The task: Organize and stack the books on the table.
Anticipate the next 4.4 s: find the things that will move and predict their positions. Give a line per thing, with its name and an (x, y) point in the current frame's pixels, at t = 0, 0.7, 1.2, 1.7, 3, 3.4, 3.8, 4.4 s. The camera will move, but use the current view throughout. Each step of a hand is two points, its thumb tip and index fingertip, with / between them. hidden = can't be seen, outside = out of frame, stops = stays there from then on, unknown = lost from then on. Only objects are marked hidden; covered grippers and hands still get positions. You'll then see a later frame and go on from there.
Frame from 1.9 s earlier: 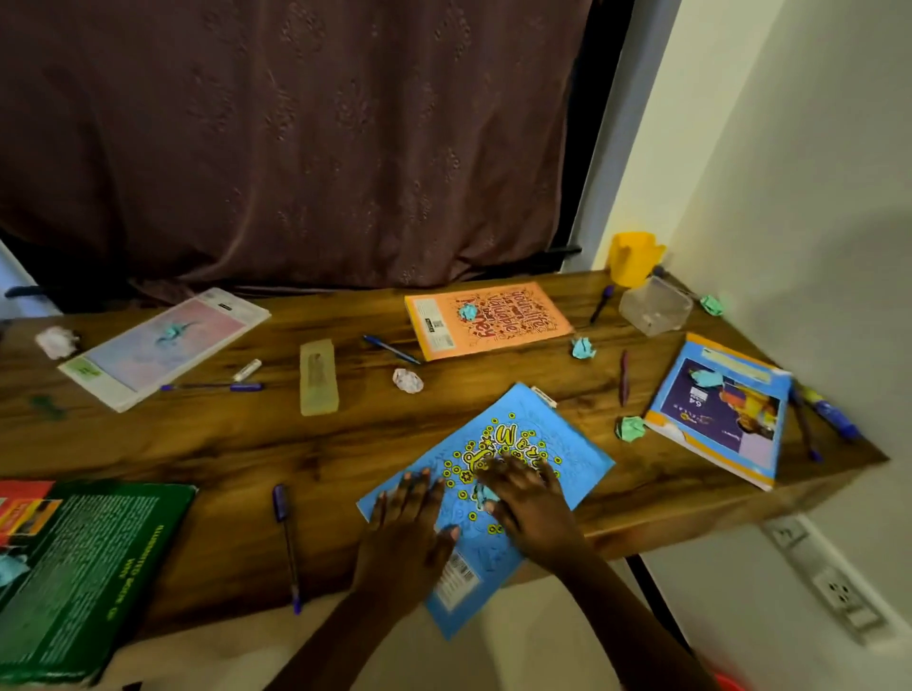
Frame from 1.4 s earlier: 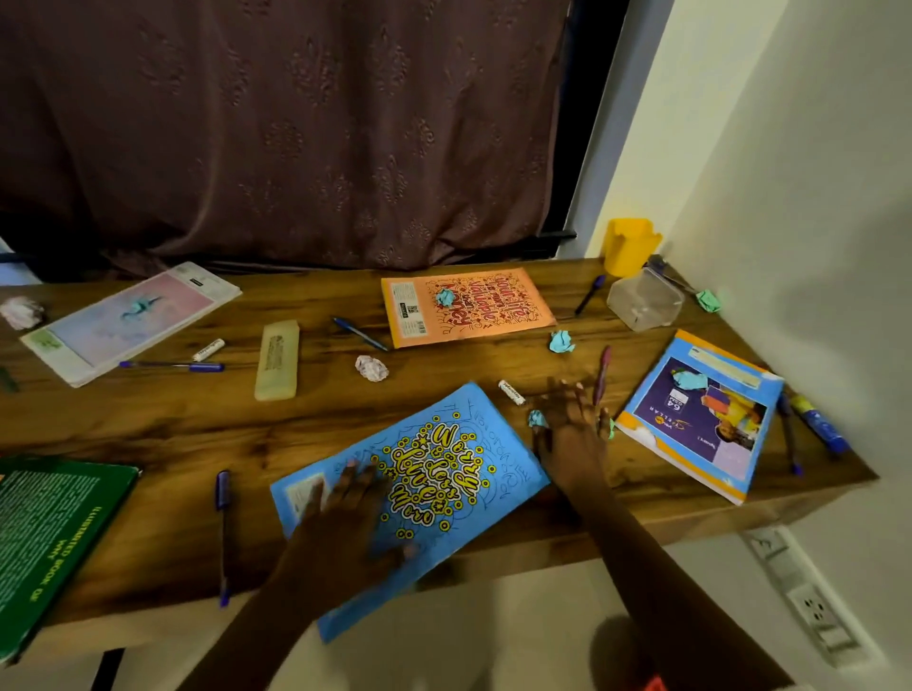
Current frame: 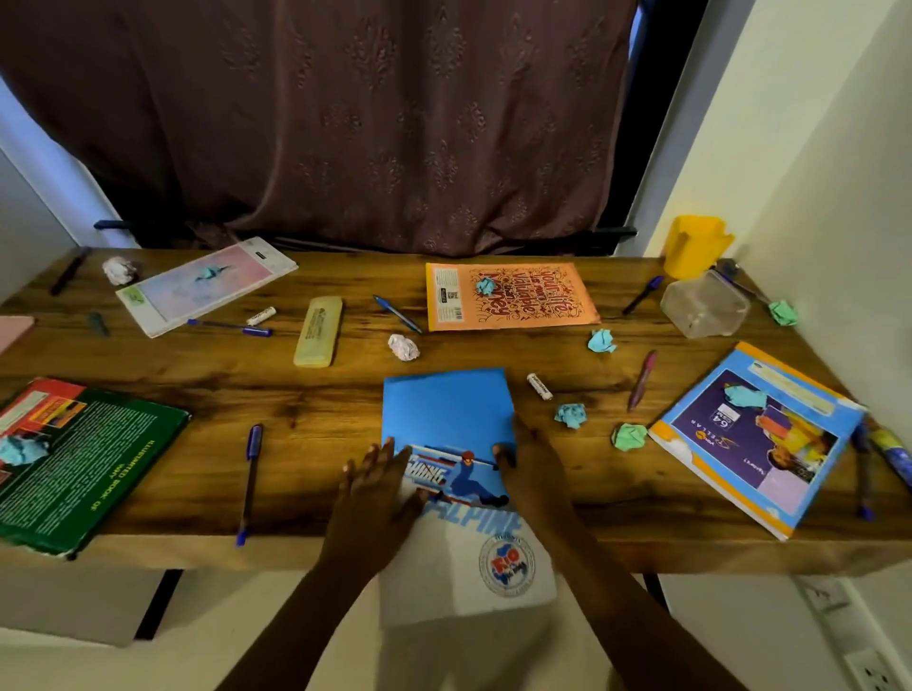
orange notebook with car cover: (510, 295) (510, 295) (511, 306) (507, 294) (500, 219) (525, 327) (503, 375) (455, 464)
small crumpled teal paper ball: (486, 286) (486, 286) (438, 259) (324, 271) stops
left hand: (427, 488)/(407, 439) (460, 359)/(461, 323) (449, 291)/(448, 274) (439, 294)/(432, 263) (359, 308)/(401, 316) (418, 285)/(460, 303) (452, 354)/(451, 333) (413, 447)/(379, 407)
right hand: (497, 439)/(519, 405) (522, 329)/(522, 315) (536, 304)/(537, 262) (521, 268)/(521, 250) (670, 78)/(674, 59) (585, 207)/(577, 187) (562, 283)/(568, 233) (493, 443)/(513, 407)

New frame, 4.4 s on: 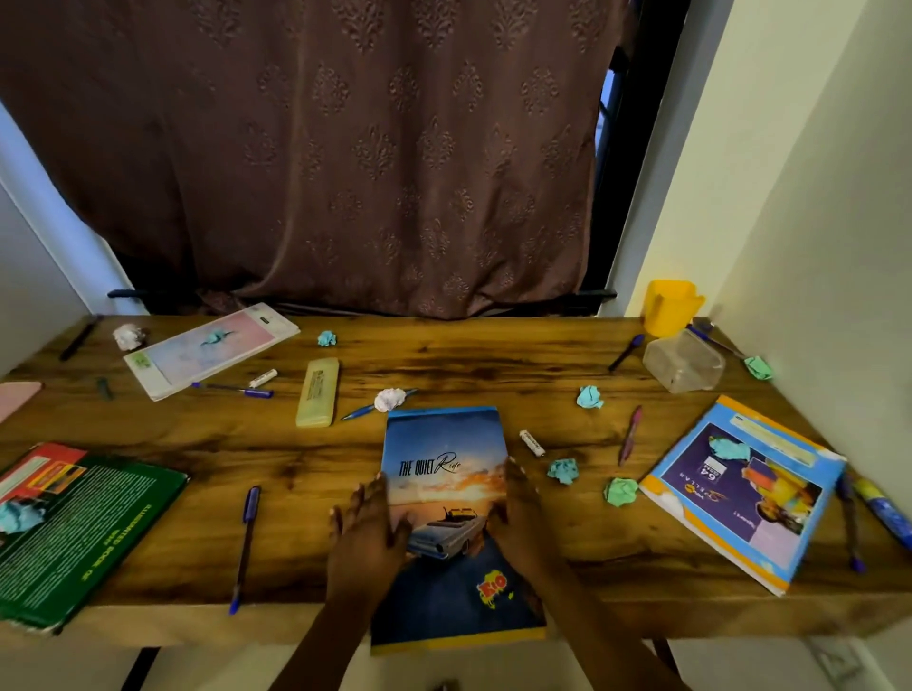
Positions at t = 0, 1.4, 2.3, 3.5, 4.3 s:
orange notebook with car cover: (450, 524) (483, 451) stops
blue and orange notebook with landscape cover: (744, 489) (760, 479) (809, 452) (475, 453) (475, 449)
flat crumpled light blue paper: (728, 449) (731, 447) hidden (768, 404) (768, 404)
left hand: (409, 507)/(375, 467) (703, 491)/(688, 443) (738, 432)/(743, 427) (433, 469)/(415, 442) (461, 469)/(430, 438)
right hand: (487, 502)/(506, 464) (743, 485)/(748, 455) (806, 389)/(787, 380) (450, 561)/(440, 518) (519, 487)/(546, 454)

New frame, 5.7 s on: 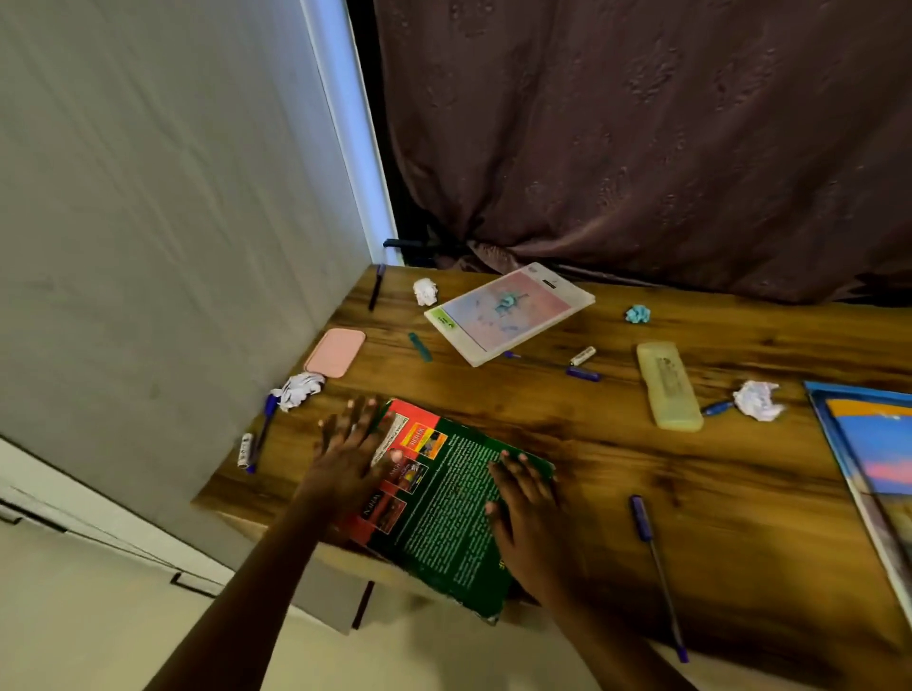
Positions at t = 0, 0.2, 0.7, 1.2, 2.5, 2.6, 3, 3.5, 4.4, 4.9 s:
green Illustrated Book of Why: (442, 502) (442, 502) (431, 494) (434, 407) (568, 445) stops
pastel Win Learn notebook: (509, 312) (509, 312) (509, 312) (509, 312) (509, 312) (502, 309) (515, 317) (511, 284) (475, 455) (483, 495)
twisted teal paper scrap: (509, 301) (509, 301) (509, 301) hidden (502, 311) (516, 315) (575, 328) stops
left hand: (395, 450)/(388, 404) (397, 463)/(386, 406) (441, 592)/(464, 524) (374, 341)/(390, 339) (475, 331)/(466, 305) (476, 336)/(465, 312) (499, 316)/(475, 286) (496, 254)/(493, 254) (435, 450)/(436, 420) (438, 506)/(420, 464)
right hand: (492, 493)/(493, 474) (490, 493)/(494, 467) (506, 484)/(506, 457) (506, 461)/(560, 407) (502, 306)/(501, 285) (504, 313)/(499, 294) (588, 323)/(568, 298) (557, 270)/(576, 245) (515, 469)/(536, 447) (535, 528)/(569, 495)

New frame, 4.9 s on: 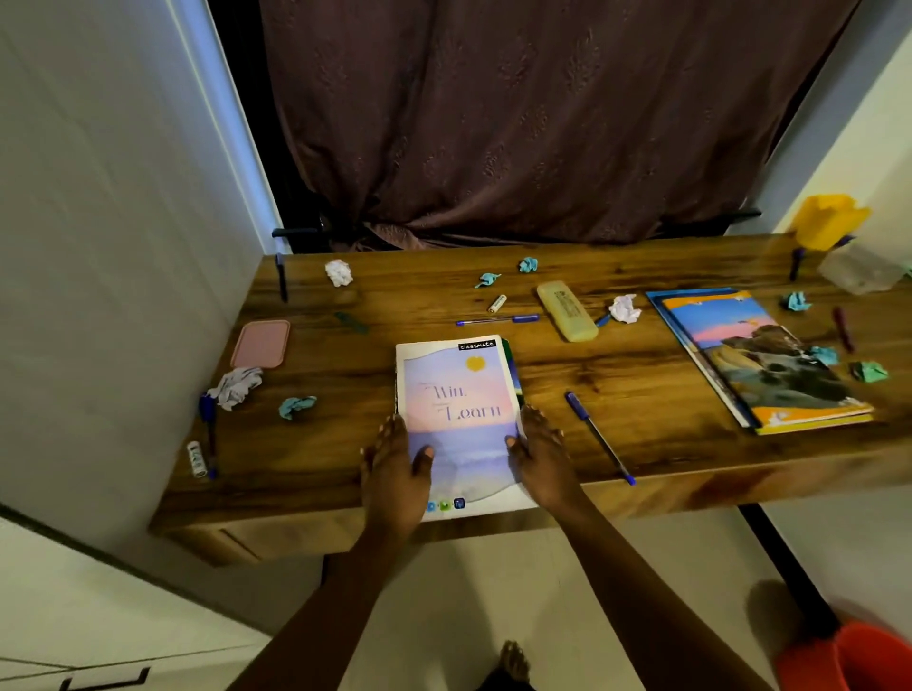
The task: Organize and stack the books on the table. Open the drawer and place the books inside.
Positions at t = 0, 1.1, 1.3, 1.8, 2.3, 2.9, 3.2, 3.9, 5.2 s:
orange notebook with car cover: (708, 363) (708, 363) (708, 363) (708, 363) (708, 363) (708, 363) (708, 363) (660, 414) (835, 667)
blue and orange notebook with landscape cover: (762, 359) (762, 359) (762, 359) (762, 359) (762, 359) (762, 359) (762, 359) (762, 359) outside
pastel Win Learn notebook: (460, 425) (425, 381) stops
wooden desk drawer: (784, 487) (784, 487) (784, 487) (792, 479) (836, 504) outside outside outside outside
left hand: (425, 444)/(395, 418) (810, 465)/(820, 455) (818, 510)/(829, 522) (772, 483)/(776, 471) (790, 533)/(790, 516) outside/(862, 482) outside/(904, 549) (776, 405)/(732, 392) outside
right hand: (509, 435)/(526, 405) (844, 470)/(841, 466) (881, 503)/(865, 505) outside/(859, 468) outside/(886, 513) outside outside (855, 397)/(836, 386) outside

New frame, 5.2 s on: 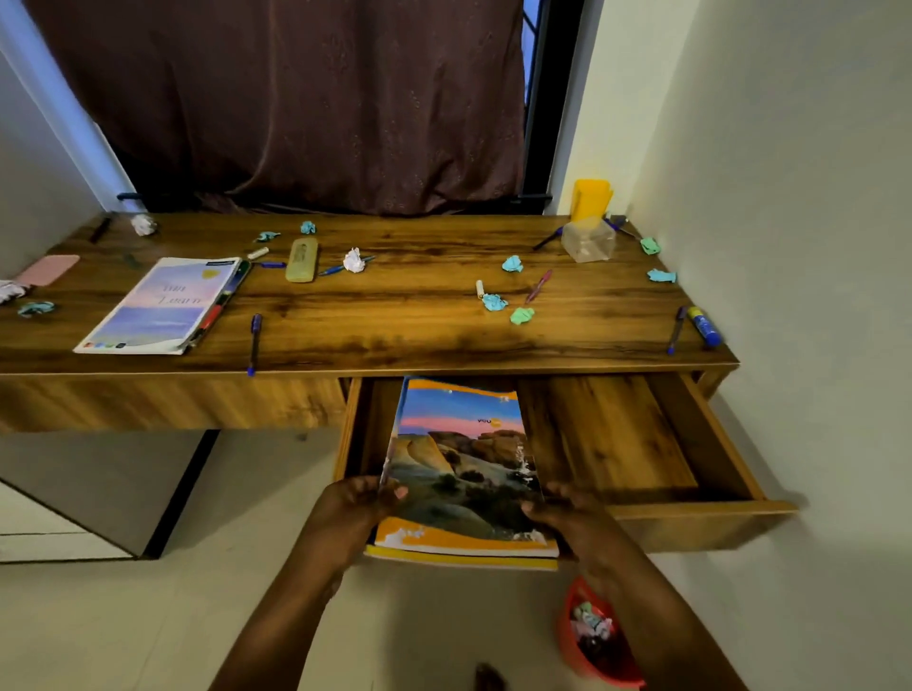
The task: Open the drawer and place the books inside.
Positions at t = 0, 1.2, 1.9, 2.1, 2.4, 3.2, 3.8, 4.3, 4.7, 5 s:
blue and orange notebook with landscape cover: (460, 467) (481, 446) (626, 442) (625, 442) (629, 447) stops
green Illustrated Book of Why: (218, 306) (218, 306) (218, 306) (218, 306) (218, 306) (240, 296) (231, 357) (219, 397) (436, 434) (556, 449)
pastel Win Learn notebook: (161, 303) (161, 303) (161, 303) (161, 303) (161, 303) (183, 310) (162, 377) (133, 432) (366, 479) (494, 457)
left hand: (404, 494)/(405, 492) (414, 493)/(402, 487) (490, 477)/(458, 450) (488, 479)/(454, 455) (436, 451)/(420, 435) (143, 325)/(125, 316) (127, 380)/(91, 388) (91, 439)/(85, 469) (313, 481)/(318, 507) (457, 447)/(436, 447)
right hand: (520, 508)/(530, 489) (422, 486)/(419, 446) (590, 475)/(575, 440) (577, 471)/(572, 446) (477, 445)/(463, 429) (168, 327)/(194, 309) (176, 377)/(201, 355) (187, 427)/(192, 417) (420, 470)/(422, 464) (542, 467)/(539, 467)

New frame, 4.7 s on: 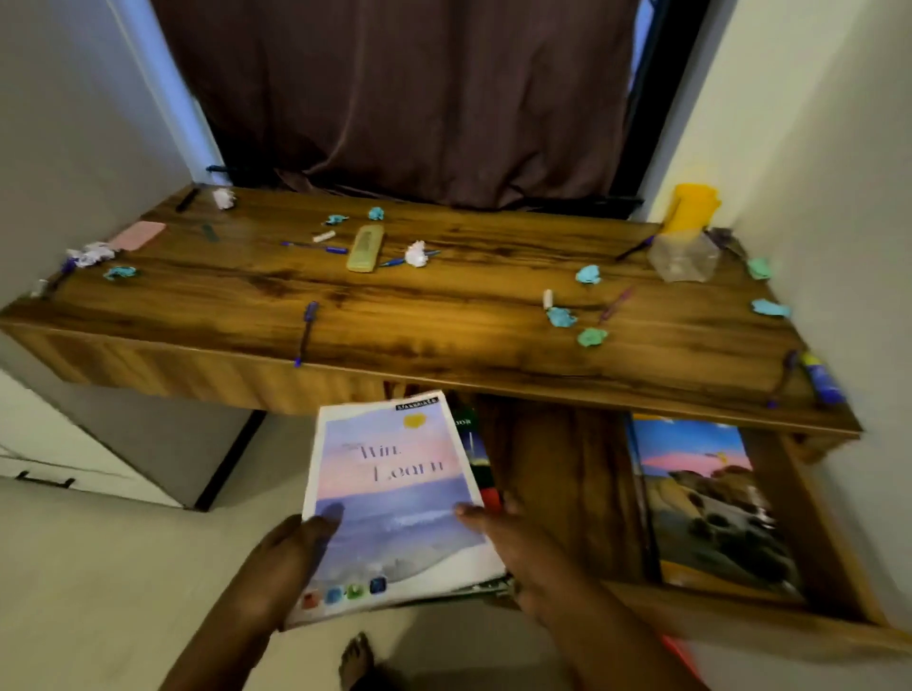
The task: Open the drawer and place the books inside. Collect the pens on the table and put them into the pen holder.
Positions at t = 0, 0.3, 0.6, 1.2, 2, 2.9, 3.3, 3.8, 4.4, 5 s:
green Illustrated Book of Why: (477, 463) (622, 503) (620, 483) (611, 501) (528, 484) (536, 412) hidden hidden hidden hidden
pastel Win Learn notebook: (395, 502) (547, 500) (558, 478) (550, 474) (594, 485) (572, 417) hidden hidden hidden hidden
wooden desk drawer: (598, 513) (598, 513) (598, 513) (598, 513) (598, 513) (567, 450) (560, 431) (579, 426) (579, 426) hidden
blue capped ballpoint pen: (782, 379) (782, 379) (782, 379) (782, 379) (782, 379) (782, 379) (782, 379) (782, 379) (760, 358) (642, 275)
left hand: (337, 504)/(339, 531) (498, 487)/(475, 479) (528, 501)/(517, 492) (495, 536)/(482, 541) (493, 536)/(480, 528) (536, 436)/(507, 376) (533, 407)/(521, 335) (547, 406)/(521, 340) (664, 329)/(667, 329) (656, 246)/(678, 244)
right hand: (453, 510)/(457, 500) (595, 526)/(591, 523) (602, 518)/(598, 499) (482, 506)/(484, 462) (532, 512)/(545, 459) (576, 445)/(612, 400) (595, 415)/(600, 358) (595, 410)/(607, 366) (759, 373)/(771, 368) (735, 250)/(736, 250)

